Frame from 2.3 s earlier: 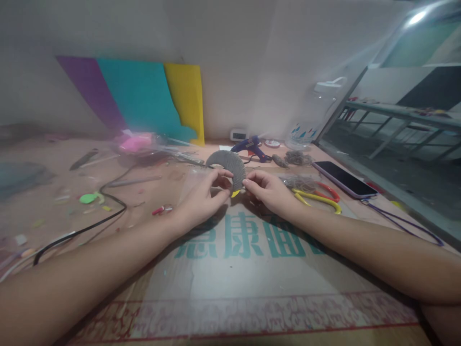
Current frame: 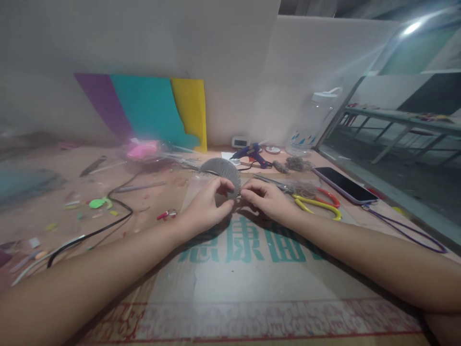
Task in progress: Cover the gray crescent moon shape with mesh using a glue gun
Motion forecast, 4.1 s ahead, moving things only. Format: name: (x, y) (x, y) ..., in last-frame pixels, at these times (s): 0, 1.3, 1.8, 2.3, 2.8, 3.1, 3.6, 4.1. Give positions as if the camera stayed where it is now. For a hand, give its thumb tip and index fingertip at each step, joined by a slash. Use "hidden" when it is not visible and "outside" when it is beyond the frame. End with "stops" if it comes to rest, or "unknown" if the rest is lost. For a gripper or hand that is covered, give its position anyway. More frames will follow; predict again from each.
gray yarn-wrapped crescent moon: (227, 169) (229, 173) (235, 170) (236, 169) (233, 168) (228, 175) (227, 176) (208, 169)
left hand: (230, 200)/(233, 191) (235, 200)/(234, 192) (228, 186)/(227, 183) (227, 188)/(224, 186) (233, 189)/(237, 190) (237, 193)/(233, 199) (236, 192)/(240, 191) (226, 178)/(224, 195)
right hand: (240, 192)/(241, 198) (237, 198)/(242, 205) (242, 188)/(247, 197) (242, 188)/(247, 196) (242, 193)/(246, 200) (242, 197)/(247, 202) (240, 202)/(237, 204) (238, 198)/(240, 195)

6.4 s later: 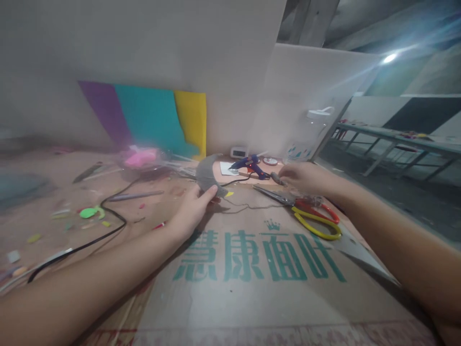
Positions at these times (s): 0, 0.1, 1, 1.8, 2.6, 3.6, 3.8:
blue hot glue gun: (249, 163) (249, 163) (248, 163) (263, 160) (265, 201) (263, 203) (263, 204)
left hand: (220, 185)/(217, 188) (222, 185)/(219, 185) (226, 189)/(220, 195) (224, 192)/(216, 201) (218, 186)/(213, 199) stops

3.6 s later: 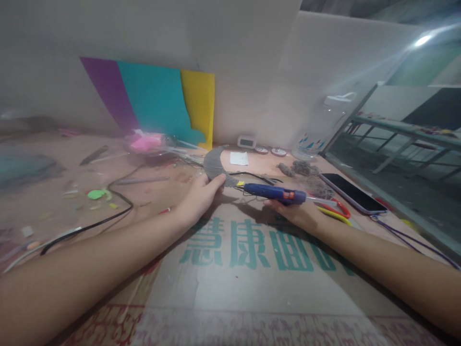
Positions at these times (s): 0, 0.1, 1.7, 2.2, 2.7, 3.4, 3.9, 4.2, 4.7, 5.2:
blue hot glue gun: (274, 193) (274, 193) hidden (275, 191) (276, 189) (298, 161) (265, 155) (256, 153) stops
left hand: (226, 175)/(220, 186) (226, 175)/(220, 186) (226, 174)/(220, 187) (227, 175)/(220, 187) (226, 175)/(220, 187) (226, 175)/(220, 188) (229, 175)/(221, 188) (229, 176)/(221, 189) (231, 176)/(223, 188) (234, 183)/(228, 193)

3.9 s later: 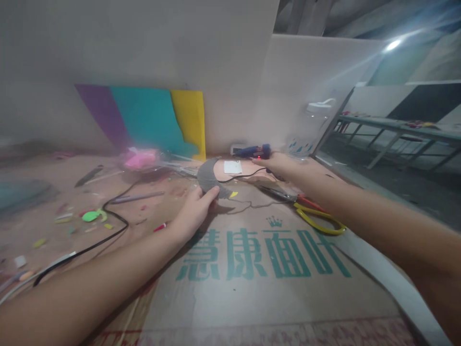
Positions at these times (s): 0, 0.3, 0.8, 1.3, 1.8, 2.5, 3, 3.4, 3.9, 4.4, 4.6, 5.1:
gray yarn-wrapped crescent moon: (206, 178) (206, 177) (206, 177) (205, 179) (211, 183) (214, 184) (212, 182) (209, 183) (219, 180) stops
left hand: (221, 186)/(215, 199) (221, 186)/(215, 200) (223, 187)/(217, 199) (226, 193)/(222, 203) (228, 198)/(225, 206) (227, 201)/(226, 209) (228, 197)/(228, 204) (236, 203)/(233, 196) (232, 196)/(226, 207) stops

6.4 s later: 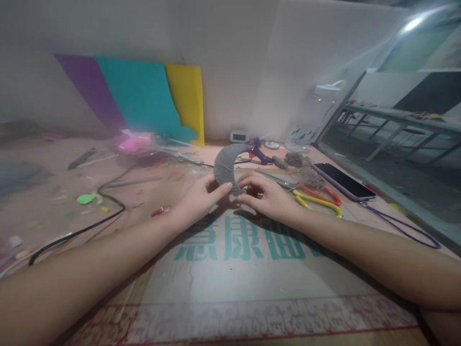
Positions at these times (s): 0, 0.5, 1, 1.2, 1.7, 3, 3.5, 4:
gray yarn-wrapped crescent moon: (224, 165) (225, 166) (223, 166) (223, 166) (222, 166) (222, 167) (223, 173) (233, 190)
left hand: (234, 184)/(231, 186) (235, 186)/(234, 187) (233, 184)/(231, 187) (231, 183)/(229, 187) (232, 183)/(226, 190) (232, 183)/(225, 192) (231, 180)/(224, 192) (230, 181)/(226, 175)
right hand: (237, 197)/(238, 192) (239, 194)/(239, 193) (241, 189)/(239, 193) (241, 187)/(240, 191) (242, 187)/(242, 193) (242, 188)/(242, 193) (244, 196)/(241, 198) (250, 178)/(255, 184)

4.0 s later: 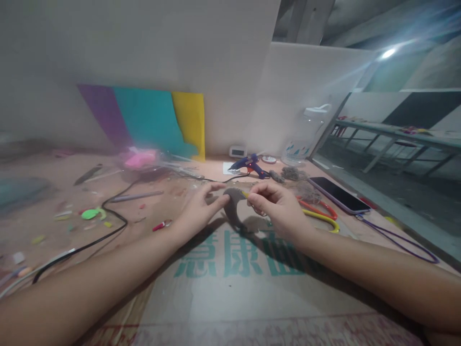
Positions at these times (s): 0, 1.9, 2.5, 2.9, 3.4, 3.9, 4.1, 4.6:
gray yarn-wrapped crescent moon: (232, 206) (224, 201) (226, 207) (224, 203) (226, 207) (227, 211) (226, 216) (224, 187)
left hand: (229, 196)/(225, 191) (228, 195)/(226, 198) (231, 200)/(228, 204) (229, 196)/(226, 200) (231, 200)/(229, 205) (234, 205)/(231, 208) (232, 199)/(231, 202) (235, 205)/(231, 214)
right hand: (247, 195)/(252, 199) (243, 197)/(242, 198) (239, 208)/(241, 210) (243, 196)/(245, 201) (241, 207)/(242, 212) (241, 201)/(242, 209) (236, 211)/(240, 215) (240, 198)/(246, 205)

